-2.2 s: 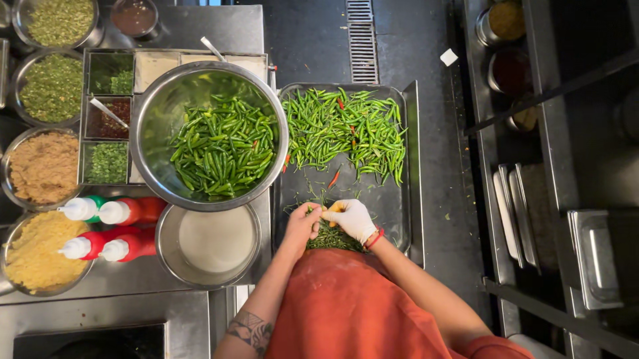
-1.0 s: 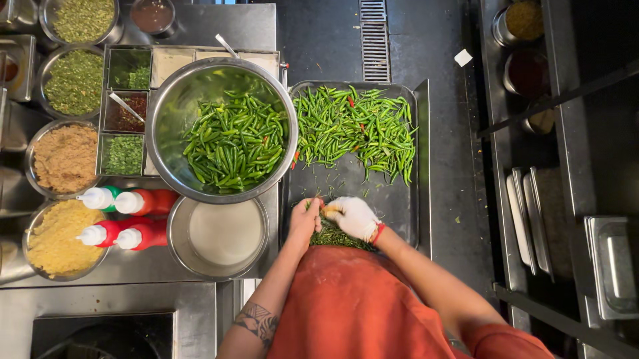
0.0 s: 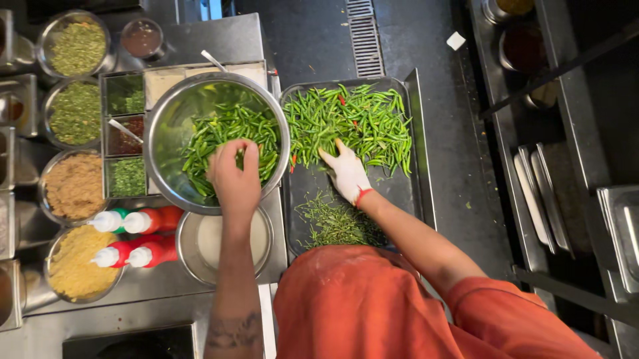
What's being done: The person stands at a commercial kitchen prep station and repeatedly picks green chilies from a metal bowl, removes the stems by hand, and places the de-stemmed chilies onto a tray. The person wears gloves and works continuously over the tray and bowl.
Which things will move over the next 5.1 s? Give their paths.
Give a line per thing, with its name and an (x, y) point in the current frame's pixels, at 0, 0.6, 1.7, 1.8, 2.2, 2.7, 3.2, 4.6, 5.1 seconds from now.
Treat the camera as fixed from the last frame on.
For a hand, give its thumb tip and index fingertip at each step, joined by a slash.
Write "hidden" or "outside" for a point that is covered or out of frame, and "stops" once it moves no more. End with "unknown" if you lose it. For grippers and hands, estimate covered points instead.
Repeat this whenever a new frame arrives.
left hand: (255, 146)/(251, 145) (351, 230)/(347, 203) (357, 216)/(362, 219) (360, 218)/(362, 224) (365, 227)/(362, 231) (352, 220)/(352, 229) (357, 213)/(353, 219) (320, 205)/(323, 209) (327, 203)/(324, 208)
right hand: (329, 173)/(318, 149) (382, 187)/(383, 174) (364, 222)/(365, 215) (364, 224)/(362, 216) (369, 221)/(370, 217) (381, 207)/(383, 205) (368, 218)/(375, 218) (339, 207)/(349, 205) (332, 215)/(333, 216)

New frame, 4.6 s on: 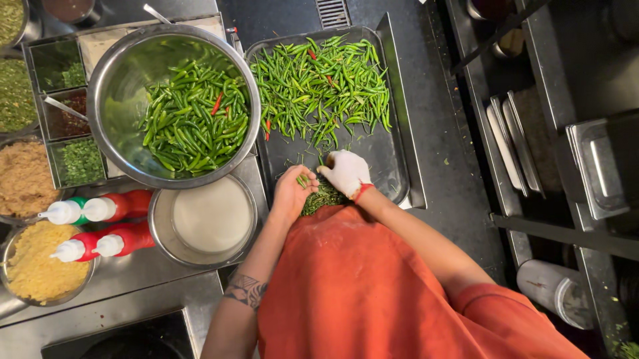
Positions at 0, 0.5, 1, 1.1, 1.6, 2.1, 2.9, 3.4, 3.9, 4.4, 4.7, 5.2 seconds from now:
handful of green chilies: (303, 181) (297, 174) (305, 181) (308, 184) (301, 187) (294, 189) (311, 194) (307, 188) (314, 175) (305, 189) (305, 176) (306, 179)
left hand: (301, 169)/(304, 173) (308, 168)/(306, 174) (305, 170)/(308, 168) (315, 167)/(316, 167) (324, 178)/(326, 183) (298, 175)/(301, 182) (311, 175)/(317, 182) (311, 169)/(312, 177) (322, 177)/(320, 177) (311, 171)/(315, 176) (312, 170)/(318, 174) (316, 176)/(317, 180)
right hand: (321, 169)/(330, 166) (314, 176)/(316, 178) (331, 144)/(338, 142) (332, 150)/(338, 151) (328, 170)/(327, 170) (310, 167)/(313, 157) (312, 169)/(313, 174) (315, 136)/(325, 135) (324, 159)/(321, 163) (326, 159)/(328, 153) (318, 170)/(318, 168) (321, 164)/(322, 172)

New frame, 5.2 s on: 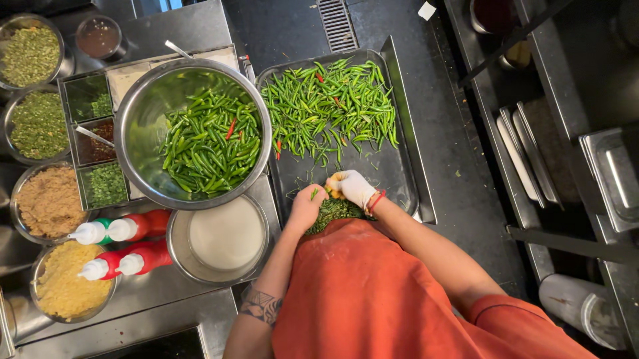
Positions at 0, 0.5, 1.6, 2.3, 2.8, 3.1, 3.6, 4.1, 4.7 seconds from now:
handful of green chilies: (315, 194) (314, 209) (313, 196) (310, 205) (308, 194) (309, 206) (308, 203) (312, 209) (306, 207)
left hand: (324, 191)/(326, 196) (319, 194)/(323, 198) (320, 190)/(325, 195) (310, 189)/(317, 196) (316, 186)/(318, 188) (308, 183)/(310, 190) (309, 183)/(310, 189) (315, 189)/(321, 194) (306, 188)/(314, 194)
right hand: (329, 180)/(330, 188) (322, 160)/(329, 155) (325, 191)/(328, 194) (329, 172)/(336, 162) (327, 193)/(329, 191) (325, 198)/(322, 196) (320, 166)/(321, 160) (322, 190)/(320, 183) (332, 156)/(333, 147)

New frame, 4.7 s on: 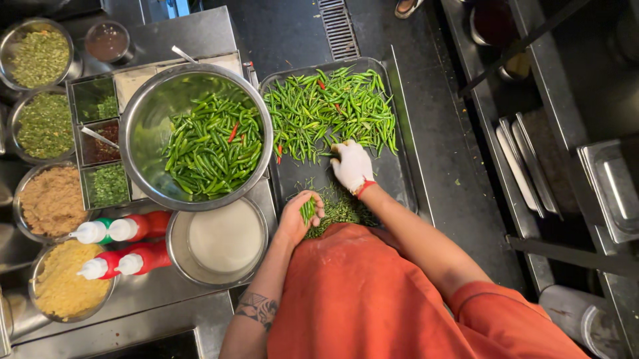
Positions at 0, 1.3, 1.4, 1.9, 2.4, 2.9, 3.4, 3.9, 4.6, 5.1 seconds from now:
handful of green chilies: (308, 210) (320, 218) (317, 213) (306, 195) (313, 205) (317, 205) (312, 199) (313, 205) (312, 199) (307, 207)
left hand: (308, 192)/(316, 198) (329, 203)/(330, 211) (322, 197)/(327, 205) (316, 188)/(317, 192) (311, 187)/(315, 193) (319, 188)/(321, 191) (320, 189)/(320, 192) (314, 189)/(317, 191) (323, 192)/(323, 196) (311, 189)/(313, 195)
right hand: (334, 161)/(335, 152) (343, 183)/(346, 181) (347, 178)/(351, 171) (326, 196)/(325, 195) (340, 157)/(346, 153) (343, 164)/(348, 159) (327, 200)/(326, 204) (338, 154)/(338, 149) (324, 189)/(320, 186) (307, 158)/(315, 152)

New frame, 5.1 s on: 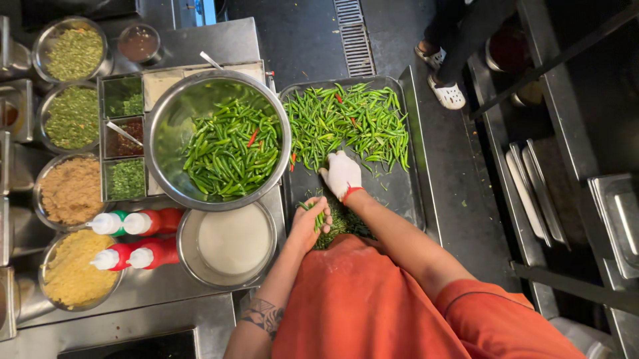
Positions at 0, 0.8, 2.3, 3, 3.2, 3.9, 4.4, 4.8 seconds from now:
handful of green chilies: (318, 217) (308, 218) (312, 211) (314, 223) (317, 221) (320, 215) (236, 166) hidden
left hand: (323, 200)/(324, 206) (307, 199)/(311, 206) (325, 205)/(325, 208) (319, 209)/(319, 212) (324, 209)/(327, 205) (323, 214)/(318, 210) (256, 162)/(241, 149) (330, 211)/(326, 201)
right hand: (320, 170)/(329, 165) (332, 197)/(333, 194) (336, 202)/(335, 201) (343, 197)/(338, 197) (335, 202)/(331, 202) (339, 210)/(338, 209) (323, 196)/(324, 192) (338, 204)/(335, 201)

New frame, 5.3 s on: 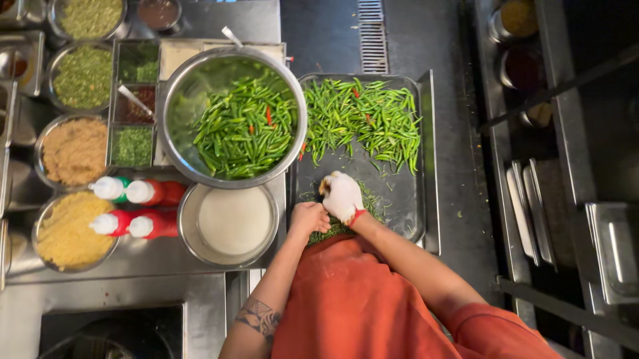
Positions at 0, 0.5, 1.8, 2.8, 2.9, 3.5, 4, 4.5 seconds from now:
left hand: (324, 206)/(328, 212) (308, 187)/(311, 188) (314, 195)/(315, 197) (341, 205)/(341, 209) (338, 205)/(338, 212) (321, 201)/(327, 205) (313, 192)/(318, 199) (326, 196)/(329, 197)
right hand: (325, 191)/(325, 189) (313, 178)/(315, 176) (334, 168)/(326, 154) (345, 199)/(343, 198) (344, 200)/(344, 198) (347, 176)/(341, 169) (329, 203)/(326, 202) (335, 192)/(340, 191)

